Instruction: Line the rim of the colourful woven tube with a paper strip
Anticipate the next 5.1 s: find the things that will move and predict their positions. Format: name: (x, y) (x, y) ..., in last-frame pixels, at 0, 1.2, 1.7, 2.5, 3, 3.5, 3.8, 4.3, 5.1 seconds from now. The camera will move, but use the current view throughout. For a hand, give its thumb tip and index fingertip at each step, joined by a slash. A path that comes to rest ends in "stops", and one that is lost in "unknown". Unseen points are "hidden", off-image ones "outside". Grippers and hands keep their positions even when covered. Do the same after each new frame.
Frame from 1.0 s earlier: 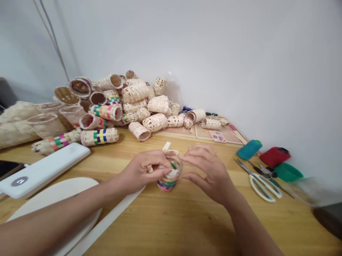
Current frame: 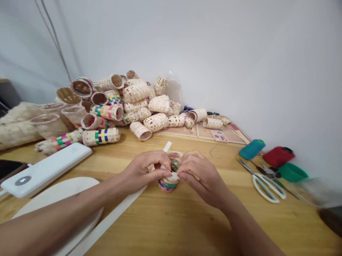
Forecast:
colourful woven tube: (170, 176) (167, 175) (172, 195) (176, 193) (179, 185) (177, 182) (176, 181) (173, 184) (173, 184)
short white paper strip: (173, 177) (173, 176) (158, 148) (159, 148) (163, 152) (167, 167) (178, 177) (180, 181) (181, 176)
left hand: (172, 171)/(168, 175) (172, 171)/(180, 174) (140, 128)/(141, 134) (140, 130)/(140, 135) (147, 141)/(149, 144) (162, 166)/(164, 170) (174, 181)/(177, 186) (178, 178)/(180, 183) (181, 174)/(180, 182)
right hand: (181, 174)/(177, 179) (178, 172)/(178, 176) (207, 186)/(202, 186) (205, 180)/(202, 182) (203, 170)/(201, 173) (192, 169)/(193, 173) (185, 171)/(186, 175) (180, 174)/(182, 179) (181, 168)/(182, 178)

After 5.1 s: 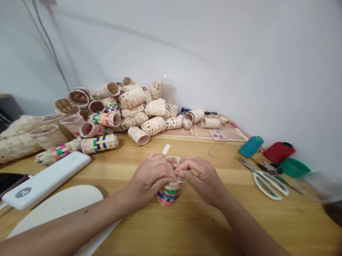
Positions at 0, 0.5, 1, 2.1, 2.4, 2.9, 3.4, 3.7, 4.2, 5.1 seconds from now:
colourful woven tube: (169, 187) (169, 187) (169, 187) (169, 181) (174, 183) (173, 178) (171, 183) (171, 183) (170, 181) (168, 179)
short white paper strip: (177, 178) (172, 175) (173, 176) (182, 162) (188, 163) (187, 161) (183, 168) (182, 169) (182, 167) (180, 163)
left hand: (176, 177)/(175, 184) (174, 176)/(174, 171) (176, 175)/(176, 170) (165, 165)/(179, 172) (165, 177)/(182, 157) (165, 174)/(178, 154) (167, 174)/(174, 160) (168, 176)/(173, 160) (166, 171)/(172, 160) (166, 166)/(174, 158)
right hand: (176, 170)/(179, 180) (175, 173)/(179, 180) (183, 173)/(177, 181) (195, 166)/(193, 169) (203, 167)/(201, 171) (200, 166)/(199, 169) (196, 170)/(195, 173) (197, 172)/(195, 174) (198, 171)/(195, 174) (193, 168)/(192, 172)

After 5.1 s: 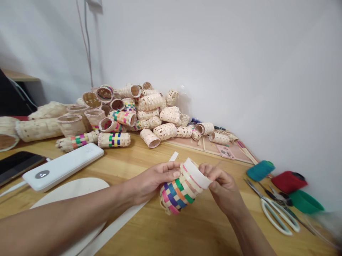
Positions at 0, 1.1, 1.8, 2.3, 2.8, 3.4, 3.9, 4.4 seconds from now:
colourful woven tube: (183, 188) (179, 184) (178, 184) (182, 192) (184, 178) (185, 173) (185, 169) (185, 177)
short white paper strip: (197, 175) (193, 171) (192, 171) (193, 178) (198, 167) (197, 166) (200, 165) (189, 176)
left hand: (182, 175)/(189, 168) (180, 171)/(183, 166) (180, 170)/(183, 167) (181, 182)/(185, 169) (179, 167)/(182, 163) (183, 183)/(190, 161) (184, 184)/(180, 153) (175, 168)/(184, 155)
right hand: (211, 183)/(209, 186) (205, 180)/(204, 185) (205, 180)/(203, 184) (208, 181)/(205, 184) (210, 177)/(209, 177) (209, 175)/(207, 177) (212, 176)/(209, 179) (199, 182)/(198, 185)

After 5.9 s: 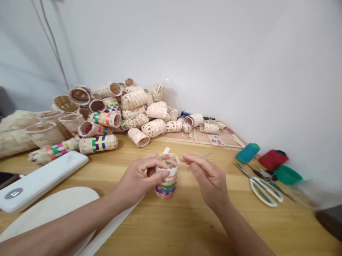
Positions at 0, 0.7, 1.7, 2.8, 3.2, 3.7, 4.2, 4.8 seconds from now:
colourful woven tube: (167, 177) (172, 160) (169, 151) (169, 152) (169, 149) (170, 151) (168, 151) (171, 154)
short white paper strip: (170, 171) (175, 162) (175, 161) (175, 161) (178, 162) (179, 164) (176, 159) (176, 161)
left hand: (169, 172)/(169, 175) (175, 161)/(175, 164) (170, 162)/(173, 164) (171, 161)/(175, 162) (171, 164)/(175, 167) (172, 167)/(173, 171) (169, 160)/(170, 162) (173, 170)/(176, 171)
right hand: (190, 164)/(182, 159) (181, 164)/(176, 164) (183, 166)/(177, 166) (181, 167)/(174, 166) (179, 168)/(178, 173) (178, 168)/(179, 175) (178, 167)/(181, 162) (181, 166)/(177, 165)

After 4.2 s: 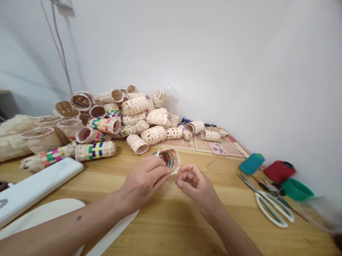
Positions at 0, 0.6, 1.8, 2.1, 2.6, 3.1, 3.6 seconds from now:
colourful woven tube: (167, 161) (170, 165) (171, 189) (172, 197) (173, 189) (175, 187) (170, 191)
short white paper strip: (175, 170) (176, 173) (178, 187) (185, 195) (188, 181) (186, 185) (177, 185)
left hand: (168, 172)/(169, 174) (172, 183)/(175, 184) (173, 187)/(172, 189) (173, 195)/(172, 197) (172, 184)/(170, 187) (171, 181)/(169, 184) (176, 183)/(171, 186)
right hand: (177, 180)/(181, 173) (181, 178)/(176, 177) (184, 187)/(179, 175) (192, 183)/(191, 188) (206, 162)/(199, 164) (188, 184)/(185, 183) (184, 187)/(180, 192)

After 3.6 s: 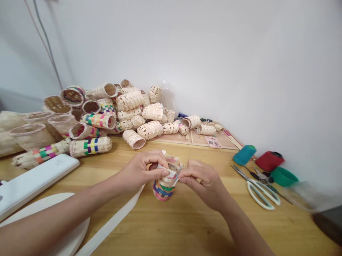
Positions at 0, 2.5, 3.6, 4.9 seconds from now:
colourful woven tube: (166, 181) (168, 157) (172, 161) (173, 169)
left hand: (171, 173)/(167, 177) (166, 169)/(167, 172) (168, 171)/(169, 176) (173, 175)/(172, 179)
right hand: (179, 176)/(176, 182) (226, 194)/(223, 173) (188, 174)/(191, 190) (187, 180)/(185, 189)

